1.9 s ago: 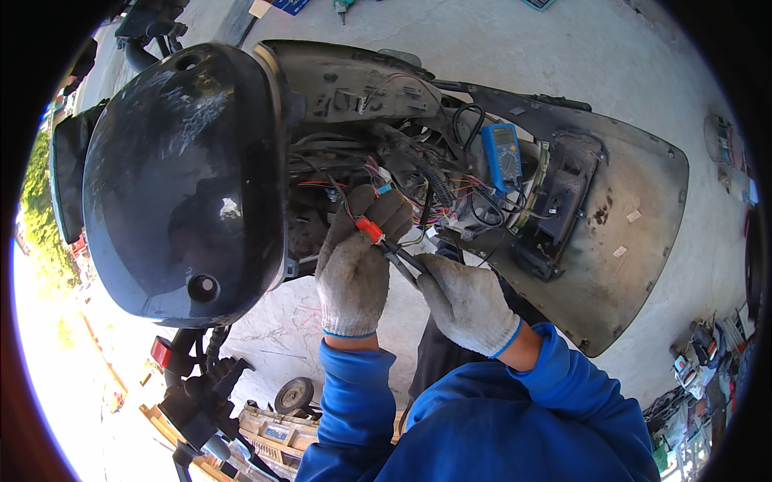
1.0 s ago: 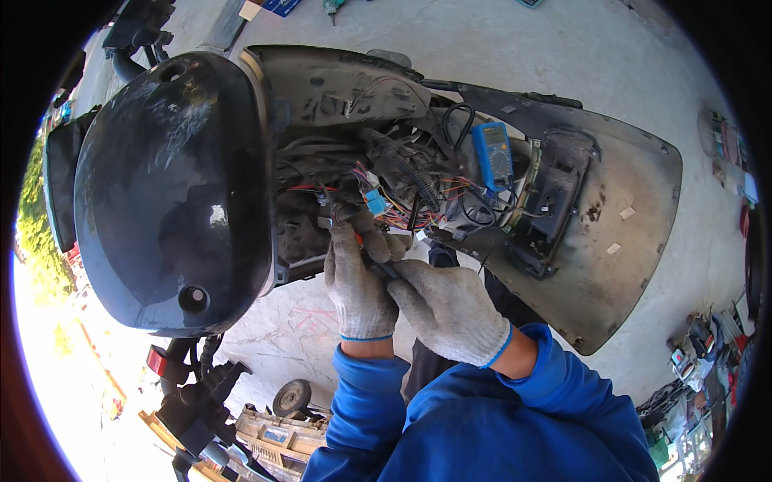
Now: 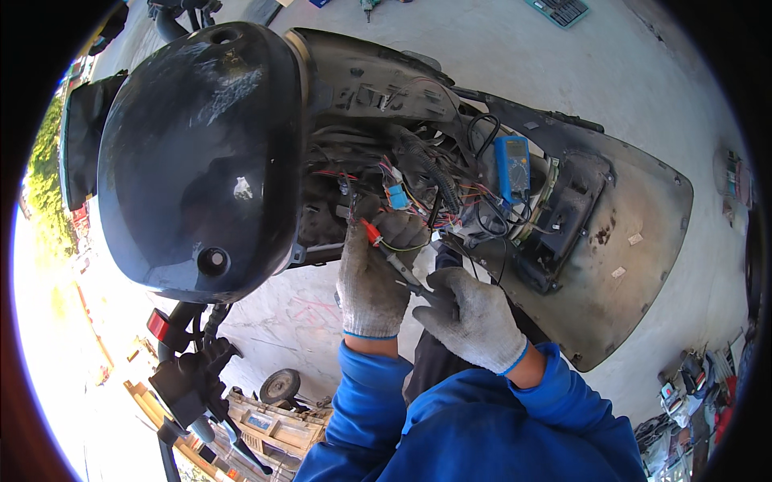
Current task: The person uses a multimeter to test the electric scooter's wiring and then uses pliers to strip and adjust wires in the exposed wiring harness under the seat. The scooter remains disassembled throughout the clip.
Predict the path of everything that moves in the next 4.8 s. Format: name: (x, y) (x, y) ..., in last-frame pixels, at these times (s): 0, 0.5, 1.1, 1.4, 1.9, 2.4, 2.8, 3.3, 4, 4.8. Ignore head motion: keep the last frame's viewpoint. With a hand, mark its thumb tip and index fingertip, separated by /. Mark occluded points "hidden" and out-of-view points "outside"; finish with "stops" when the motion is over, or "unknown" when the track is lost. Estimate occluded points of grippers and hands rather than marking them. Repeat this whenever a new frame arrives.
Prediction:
grey multimeter probe: (402, 268) (450, 257) (461, 250) (462, 249) (457, 252) (477, 226) (483, 218) (490, 212) (489, 201) (487, 199)
black multimeter probe: (432, 296) (479, 271) (489, 253) (495, 251) (490, 252) (517, 227) (522, 213) (528, 202) (530, 193) (524, 195)
red wire connector: (372, 233) (415, 213) (441, 203) (447, 200) (448, 200) (459, 163) (467, 151) (470, 143) (471, 135) (464, 124)
wire bundle with blue, orange and white connectors: (397, 196) (397, 196) (397, 196) (397, 196) (397, 196) (397, 196) (397, 196) (397, 196) (397, 196) (411, 190)
left hand: (349, 223)/(377, 201) (369, 224)/(379, 185) (380, 210)/(374, 184) (384, 210)/(374, 186) (387, 215)/(378, 186) (407, 234)/(401, 209) (434, 221)/(420, 208) (429, 209)/(427, 204) (437, 227)/(437, 217) (495, 230)/(452, 188)
right hand: (424, 311)/(436, 289) (477, 290)/(473, 273) (482, 279)/(474, 281) (485, 272)/(474, 279) (480, 276)/(471, 279) (503, 250)/(487, 252) (513, 240)/(492, 246) (519, 228)/(499, 237) (522, 218)/(498, 225) (517, 214)/(497, 227)

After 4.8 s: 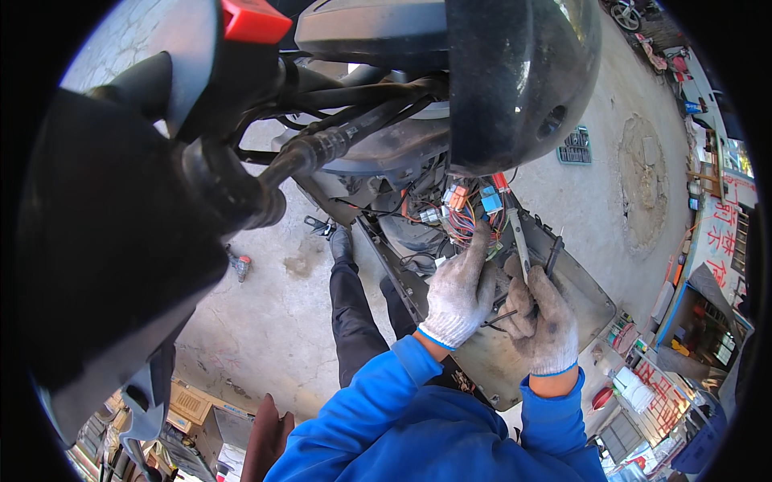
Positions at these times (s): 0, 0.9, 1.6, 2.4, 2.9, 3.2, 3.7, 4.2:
grey multimeter probe: (521, 245) (534, 236) (439, 304) (519, 250) (515, 220) (555, 203) (557, 212) (562, 179)
black multimeter probe: (552, 258) (569, 254) (475, 311) (520, 272) (544, 238) (557, 220) hidden hidden
red wire connector: (499, 181) (507, 171) (462, 181) (411, 194) (460, 195) (496, 183) (509, 174) (512, 164)
wire bundle with blue, orange and white connectors: (473, 199) (456, 195) (462, 201) (462, 201) (462, 201) (462, 201) (469, 209) (475, 211)
left hand: (482, 269)/(478, 219) (433, 217)/(424, 203) (407, 159)/(426, 179) (399, 217)/(402, 212) (406, 229)/(410, 221) (426, 226)/(423, 205) (451, 215)/(443, 185) (433, 220)/(435, 211)
right hand: (539, 267)/(513, 268) (555, 265)/(533, 259) (467, 326)/(444, 344) (492, 267)/(476, 259) (488, 233)/(481, 237) (525, 224)/(513, 222) (529, 216)/(520, 217) (539, 198)/(535, 204)

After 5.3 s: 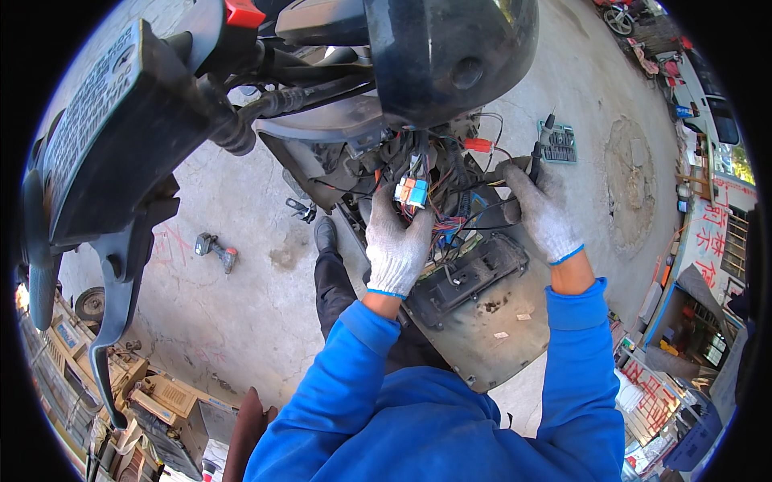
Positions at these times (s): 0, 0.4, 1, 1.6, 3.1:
grey multimeter probe: (537, 154) (464, 181) (321, 245) (334, 247) (530, 192)
black multimeter probe: hidden hidden (326, 254) (338, 257) (523, 212)
red wire connector: (479, 145) (426, 180) (318, 187) (322, 192) (476, 172)
wire bundle with blue, orange and white connectors: (411, 192) (403, 191) (385, 188) (374, 190) (452, 197)
left hand: (420, 208)/(397, 185) (404, 211)/(383, 185) (360, 208)/(351, 184) (355, 210)/(354, 196) (448, 212)/(437, 198)
right hand: (507, 169)/(501, 174) (451, 228)/(450, 223) (365, 252)/(374, 225) (371, 258)/(386, 219) (501, 206)/(501, 211)

